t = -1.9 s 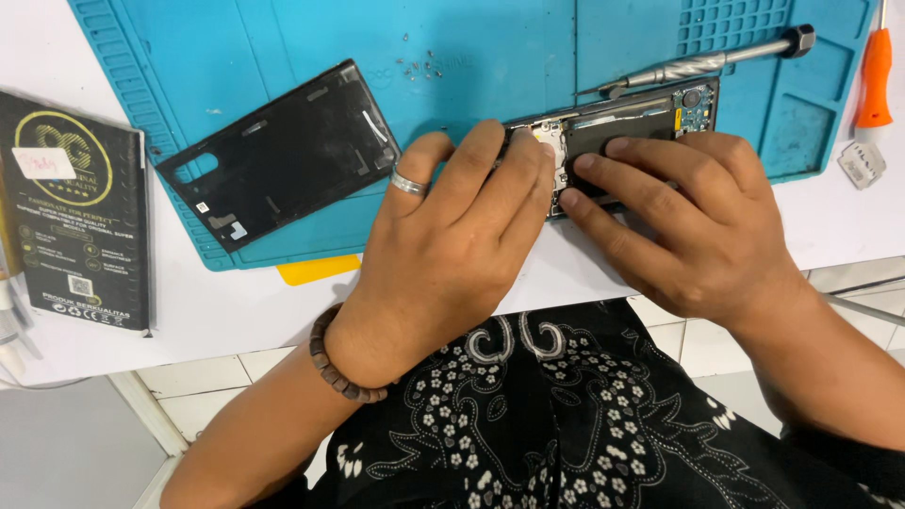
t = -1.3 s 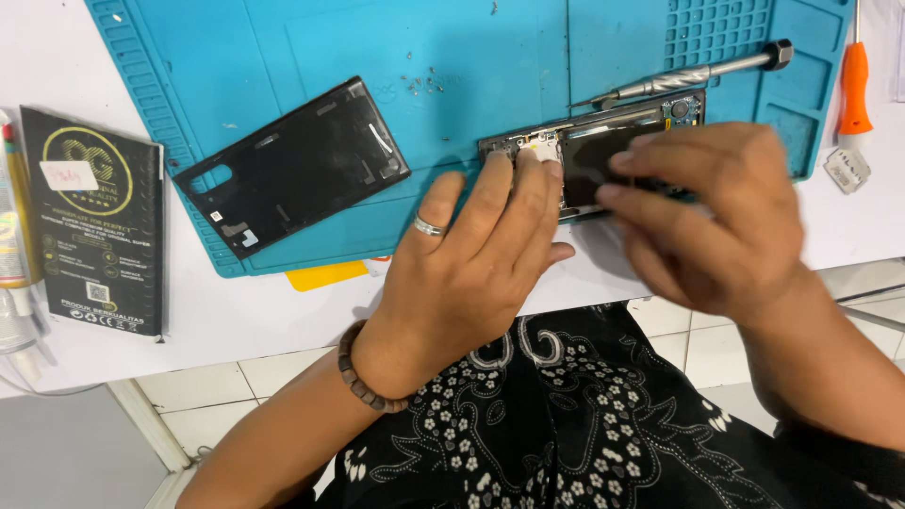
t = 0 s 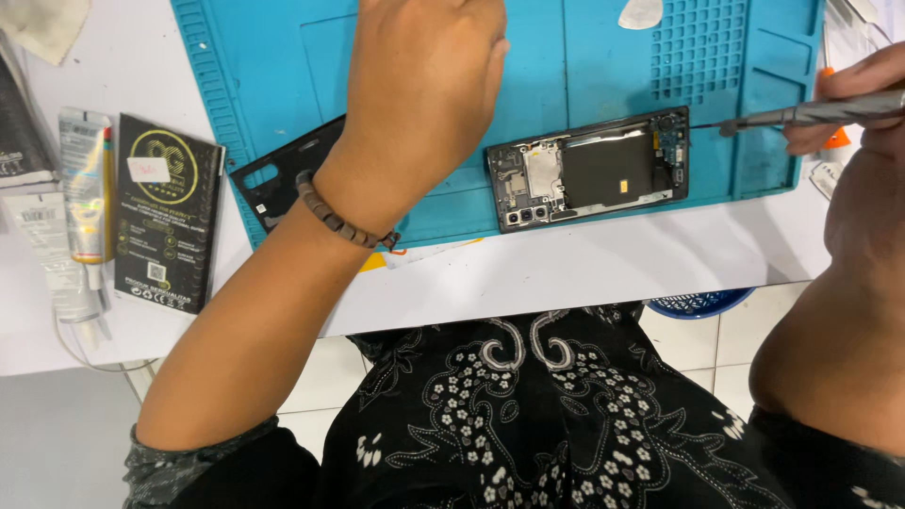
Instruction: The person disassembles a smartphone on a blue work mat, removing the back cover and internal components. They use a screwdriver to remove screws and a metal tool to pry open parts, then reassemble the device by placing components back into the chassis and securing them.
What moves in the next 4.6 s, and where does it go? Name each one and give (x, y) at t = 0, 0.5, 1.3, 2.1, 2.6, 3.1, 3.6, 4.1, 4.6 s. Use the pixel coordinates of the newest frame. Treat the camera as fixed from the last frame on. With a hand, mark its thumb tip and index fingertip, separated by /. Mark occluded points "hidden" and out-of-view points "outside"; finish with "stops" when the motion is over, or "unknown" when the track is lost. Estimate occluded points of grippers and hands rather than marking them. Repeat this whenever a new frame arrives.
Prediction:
silver precision screwdriver: (827, 112) (856, 108) (735, 128) (686, 121) (696, 115) (639, 185) (620, 192) (584, 205) (569, 202)
left hand: (494, 37)/(470, 48) (476, 50)/(472, 55) (534, 162)/(512, 130) (539, 159)/(550, 127) (539, 206)/(544, 182) (520, 191)/(533, 184) (528, 188)/(539, 179) (519, 187)/(537, 174) (520, 188)/(537, 177)
right hand: outside/(825, 82) outside/(868, 98) (714, 118)/(824, 73) (646, 141)/(735, 87) (660, 129)/(738, 72) (609, 196)/(656, 166) (593, 191)/(629, 179) (542, 231)/(610, 199) (580, 220)/(609, 198)

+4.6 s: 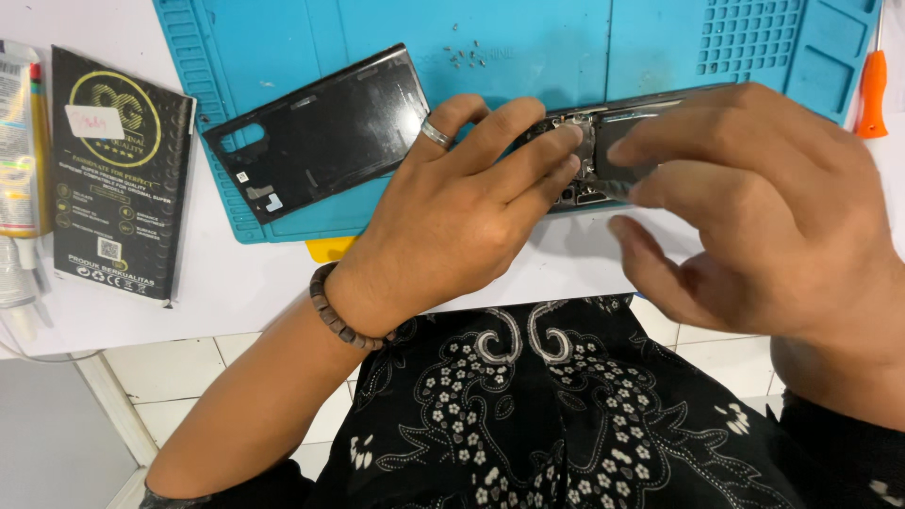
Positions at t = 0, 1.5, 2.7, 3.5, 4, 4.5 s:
silver precision screwdriver: (622, 189) (631, 199) (612, 192) (768, 180) (781, 174) (780, 117)
left hand: (552, 169)/(569, 157) outside/(500, 6) (522, 161)/(556, 139) (558, 208)/(536, 122) (584, 189)/(566, 105) (616, 254)/(574, 169)
right hand: (621, 209)/(660, 186) (595, 202)/(659, 178) (613, 188)/(646, 184) (752, 170)/(841, 141) (738, 189)/(873, 171) (739, 135)/(845, 91)

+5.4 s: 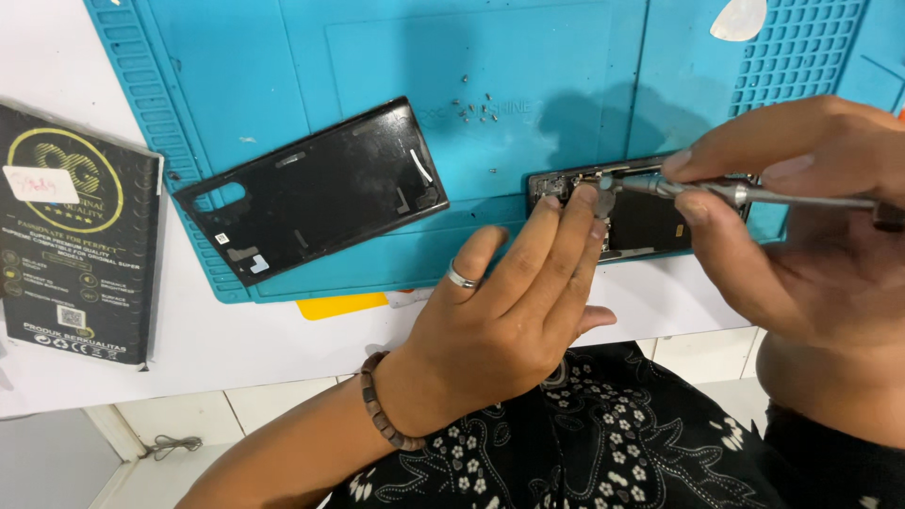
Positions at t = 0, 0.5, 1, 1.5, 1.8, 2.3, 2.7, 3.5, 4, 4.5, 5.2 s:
silver precision screwdriver: (735, 192) (745, 193) (760, 187) (798, 167) (789, 169) (819, 176) (803, 172) (797, 171) (757, 203) (752, 203) (753, 195)
left hand: (628, 307)/(597, 229) (623, 300)/(596, 233) (618, 272)/(596, 206) (601, 236)/(573, 188) (601, 222)/(567, 190) (613, 225)/(594, 171) (610, 226)/(587, 189) (624, 231)/(579, 195) (613, 300)/(578, 221) (623, 309)/(574, 214) (613, 309)/(576, 229)
right hand: (688, 202)/(774, 170) (701, 200)/(789, 171) (705, 196)/(804, 161) (782, 177)/(875, 145) (770, 182)/(866, 144) (806, 170)/(780, 156) (791, 175)/(764, 136) (784, 176)/(760, 135) (700, 213)/(795, 171) (692, 209)/(792, 181) (716, 199)/(813, 167)

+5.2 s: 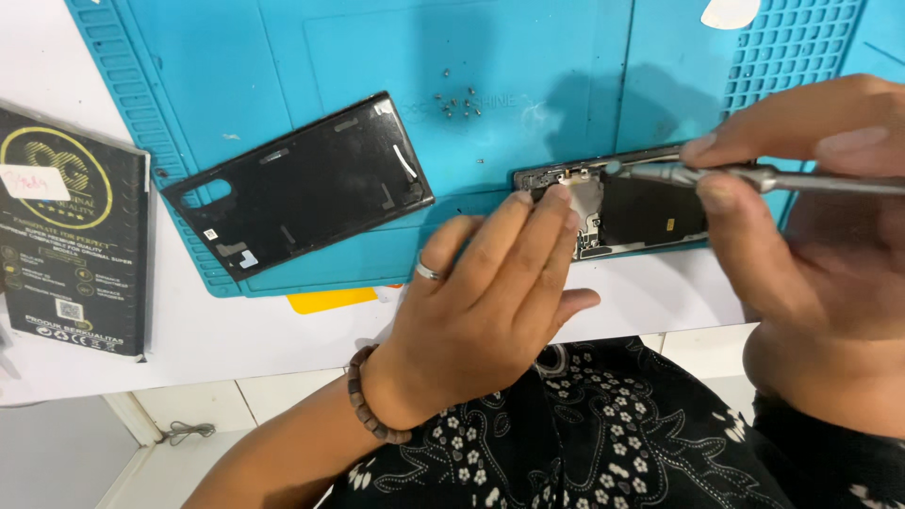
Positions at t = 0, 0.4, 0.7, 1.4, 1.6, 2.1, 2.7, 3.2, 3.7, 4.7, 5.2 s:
silver precision screwdriver: (756, 178) (793, 86) (714, 69) (695, 76) stops
small silver metal shield plate: (584, 198) (584, 198) (584, 198) (581, 193) (581, 195) (570, 201) (563, 210) (562, 205) (577, 189) (577, 186) (578, 193)
left hand: (606, 298)/(570, 215) (543, 216)/(531, 184) (556, 210)/(533, 178) (558, 225)/(534, 170) (552, 224)/(535, 174) (506, 171)/(527, 173) (524, 162)/(520, 187) (504, 158)/(497, 187) (508, 123)/(497, 177) (515, 131)/(529, 181) (564, 190)/(548, 194)
right hand: (716, 183)/(820, 147) (839, 119)/(841, 64) (730, 70)/(770, 67) (568, 210)/(597, 150) (565, 213)/(605, 157) (566, 223)/(601, 161) (562, 223)/(600, 170) (561, 230)/(596, 172) (580, 215)/(601, 175) (588, 227)/(596, 179) (590, 229)/(600, 178)

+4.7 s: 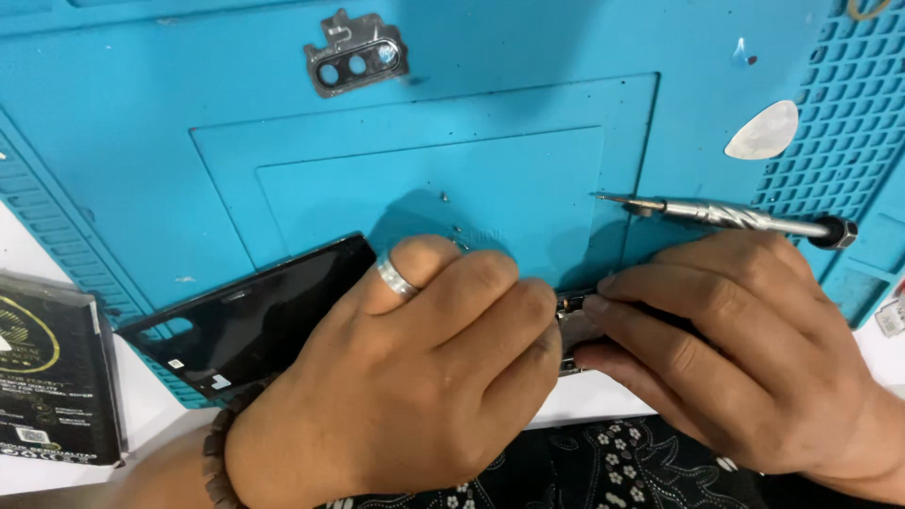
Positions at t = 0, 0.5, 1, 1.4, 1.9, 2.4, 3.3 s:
silver precision screwdriver: (728, 215) (728, 215) (728, 215) (728, 215) (728, 215) (728, 215) (752, 200)
left hand: (504, 295)/(522, 337) (562, 348)/(544, 334) (557, 354)/(556, 321) (583, 371)/(565, 316) (575, 371)/(579, 322) (581, 358)/(555, 334) (625, 415)/(570, 331)
right hand: (588, 366)/(599, 310) (591, 367)/(603, 308) (590, 374)/(598, 309) (590, 369)/(600, 310) (592, 366)/(595, 307) (601, 363)/(597, 310) (766, 206)/(806, 209)

